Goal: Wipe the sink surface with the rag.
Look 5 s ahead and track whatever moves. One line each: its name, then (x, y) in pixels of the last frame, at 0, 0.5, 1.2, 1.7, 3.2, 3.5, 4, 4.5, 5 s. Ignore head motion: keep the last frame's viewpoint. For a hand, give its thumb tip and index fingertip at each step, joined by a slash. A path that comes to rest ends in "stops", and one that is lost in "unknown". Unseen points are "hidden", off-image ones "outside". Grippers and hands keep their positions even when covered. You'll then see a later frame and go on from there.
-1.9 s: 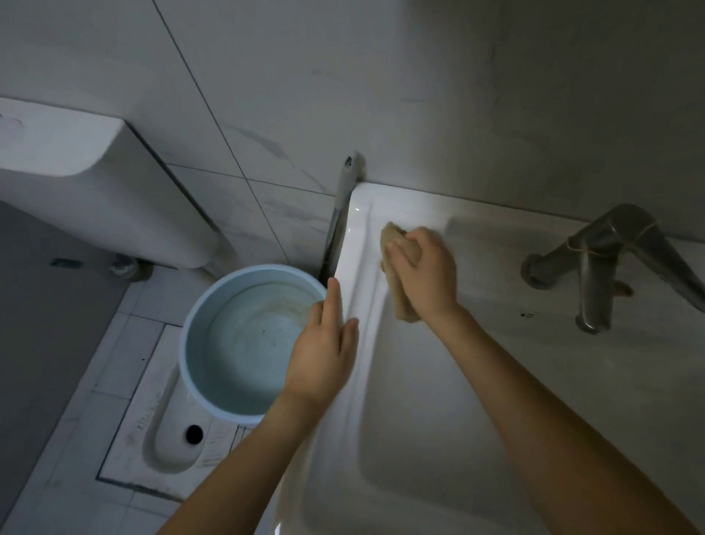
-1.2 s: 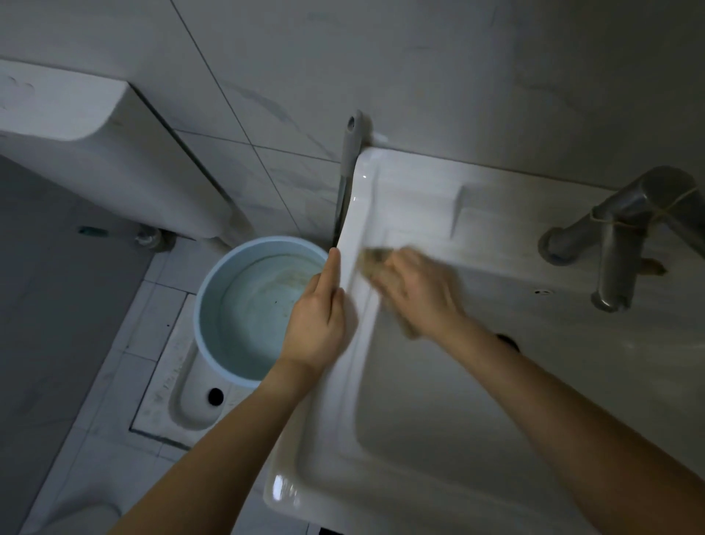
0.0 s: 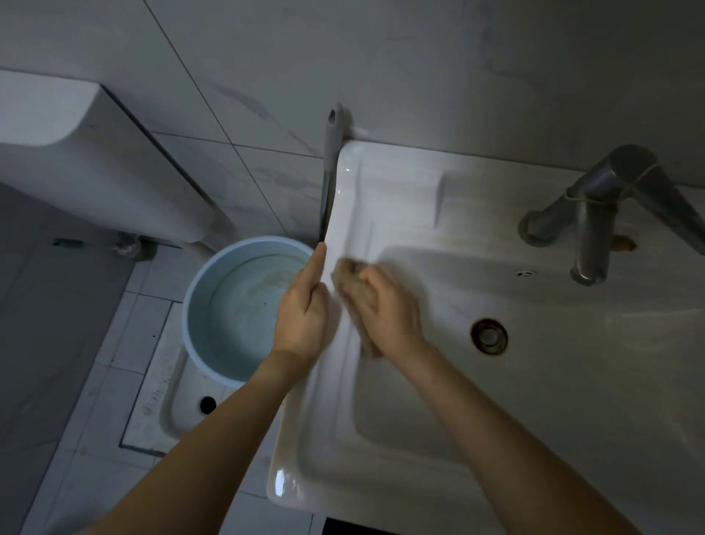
beige cleaning rag: (354, 298) (344, 359) (325, 450) (337, 452) outside outside outside outside outside
left hand: (319, 285)/(323, 244) (320, 285)/(322, 246) (318, 288)/(321, 249) (315, 291)/(318, 250) outside outside outside outside (546, 325)/(554, 315)
right hand: (348, 285)/(357, 288) (333, 339)/(341, 339) (324, 455)/(326, 442) (330, 463)/(339, 452) outside outside outside outside outside

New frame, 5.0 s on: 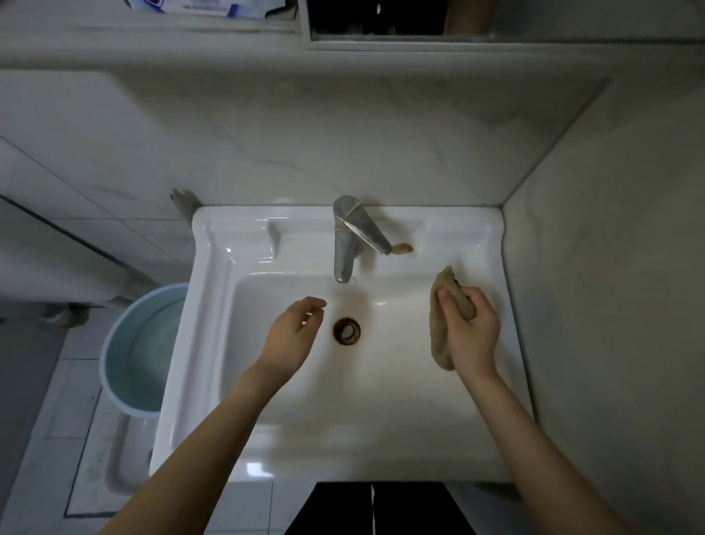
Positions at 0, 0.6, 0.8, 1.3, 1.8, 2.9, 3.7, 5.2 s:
beige cleaning rag: (442, 318) (404, 240) (392, 241) (396, 252) (423, 256) (409, 242) (471, 307) (373, 240)
left hand: (317, 314)/(327, 307) (321, 276)/(320, 252) (321, 277)/(322, 252) (321, 278)/(322, 251) (322, 278)/(323, 251) (322, 277)/(322, 255) (319, 278)/(320, 255) (330, 275)/(324, 253)
right hand: (443, 291)/(443, 299) (405, 246)/(409, 245) (384, 255)/(387, 248) (389, 265)/(390, 256) (416, 260)/(416, 255) (409, 248)/(412, 246) (473, 291)/(475, 287) (363, 263)/(364, 251)

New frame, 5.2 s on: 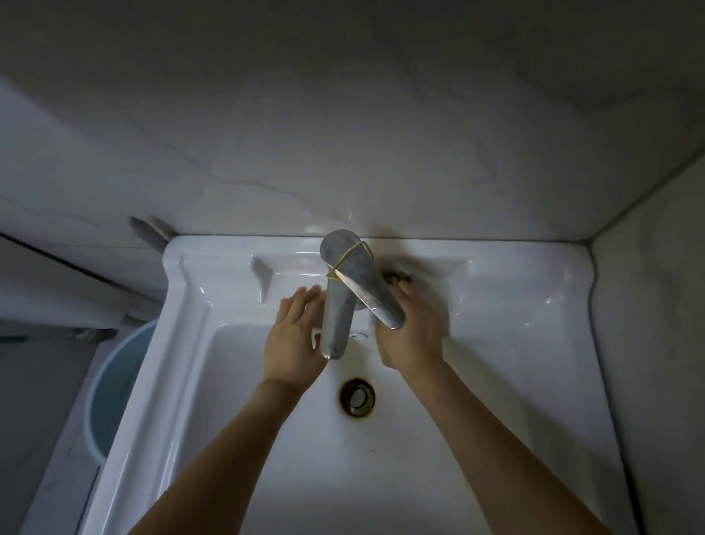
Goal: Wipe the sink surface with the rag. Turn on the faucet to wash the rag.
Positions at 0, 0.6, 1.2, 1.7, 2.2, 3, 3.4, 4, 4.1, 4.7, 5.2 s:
beige cleaning rag: (392, 282) (430, 315) (437, 285) (292, 406) (291, 284) (326, 292) (210, 322) (189, 517) (243, 496) (425, 457) (386, 435)
chrome faucet lever handle: (365, 280) (365, 280) (365, 280) (365, 280) (365, 280) (365, 280) (365, 280) (365, 280) (365, 280) (367, 276) (354, 260)
left hand: (329, 331)/(325, 298) (325, 328)/(323, 294) (321, 327)/(322, 295) (221, 337)/(231, 300) (172, 341)/(168, 305) (170, 342)/(167, 306) (162, 342)/(170, 307) (158, 351)/(172, 314) (153, 345)/(168, 317) (374, 309)/(386, 315) (338, 286)/(367, 302)
right hand: (378, 314)/(378, 297) (428, 299)/(428, 284) (427, 307)/(425, 286) (298, 382)/(290, 361) (288, 303)/(291, 280) (319, 306)/(324, 288) (200, 338)/(199, 318) outside/(184, 519) (227, 519)/(233, 507) (441, 398)/(428, 400) (391, 375)/(383, 375)

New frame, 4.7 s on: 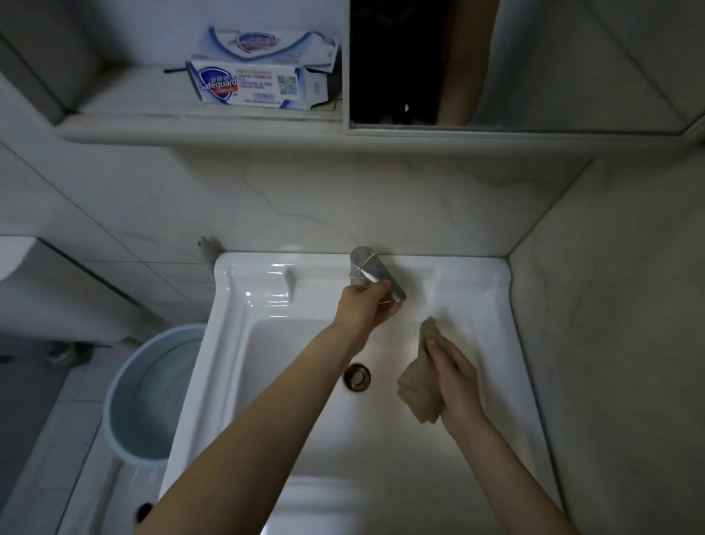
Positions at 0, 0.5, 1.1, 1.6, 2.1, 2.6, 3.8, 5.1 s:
beige cleaning rag: (420, 377) (394, 371) (358, 366) (347, 367) (350, 371) (344, 382) (368, 373) (345, 371)
left hand: (388, 289)/(393, 295) (368, 276)/(384, 285) (359, 351)/(358, 363) (329, 360)/(340, 364) (348, 358)/(340, 362) (336, 349)/(346, 353) (359, 372)/(368, 369) (342, 359)/(347, 361)
right hand: (427, 341)/(419, 345) (395, 335)/(390, 335) (367, 328)/(357, 329) (365, 346)/(358, 351) (352, 351)/(358, 364) (342, 352)/(341, 368) (354, 338)/(352, 348) (346, 349)/(338, 356)

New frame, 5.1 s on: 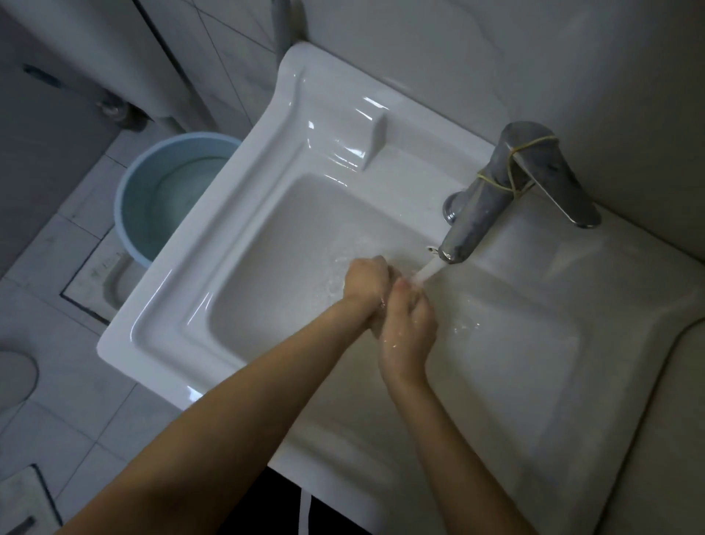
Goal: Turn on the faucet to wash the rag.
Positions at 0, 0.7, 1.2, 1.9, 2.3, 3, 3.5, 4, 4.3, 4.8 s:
beige cleaning rag: (387, 298) (394, 296) (392, 293) (411, 293) (395, 316) (373, 369) (409, 343) (451, 385) (464, 355) (439, 299)
chrome faucet lever handle: (554, 176) (554, 176) (554, 176) (576, 170) (687, 193) stops
left hand: (389, 279)/(394, 286) (400, 267)/(407, 273) (351, 246)/(352, 271) (385, 242)/(410, 264) (387, 245)/(383, 288) (389, 416)/(419, 404) (383, 345)/(394, 331) (463, 289)/(454, 309) (507, 260)/(495, 280) (424, 314)/(456, 240)
right hand: (405, 275)/(389, 276) (415, 280)/(402, 301) (436, 266)/(422, 286) (544, 229)/(551, 177) (411, 372)/(473, 276) (439, 352)/(423, 335) (412, 368)/(432, 376) (386, 484)/(458, 490) unknown

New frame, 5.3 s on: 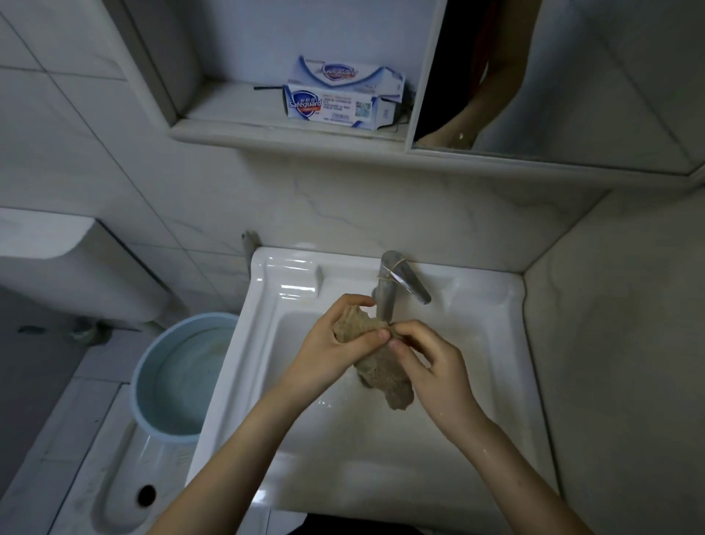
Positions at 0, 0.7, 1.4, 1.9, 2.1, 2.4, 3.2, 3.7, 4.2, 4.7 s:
beige cleaning rag: (376, 356) (380, 346) (401, 368) (381, 348) (393, 352) (388, 359) (379, 396) (415, 370) (361, 414) outside
left hand: (385, 334)/(380, 312) (378, 340)/(361, 325) (389, 336)/(395, 308) (388, 336)/(362, 317) (372, 371)/(337, 356) (327, 349)/(326, 353) (300, 330)/(338, 361) (343, 377)/(342, 389) (267, 386)/(249, 379) outside
right hand: (390, 340)/(383, 334) (407, 323)/(402, 315) (429, 292)/(430, 310) (427, 290)/(428, 308) (442, 279)/(444, 305) (466, 290)/(463, 314) (367, 321)/(344, 321) (462, 280)/(439, 275) (411, 324)/(425, 362) outside

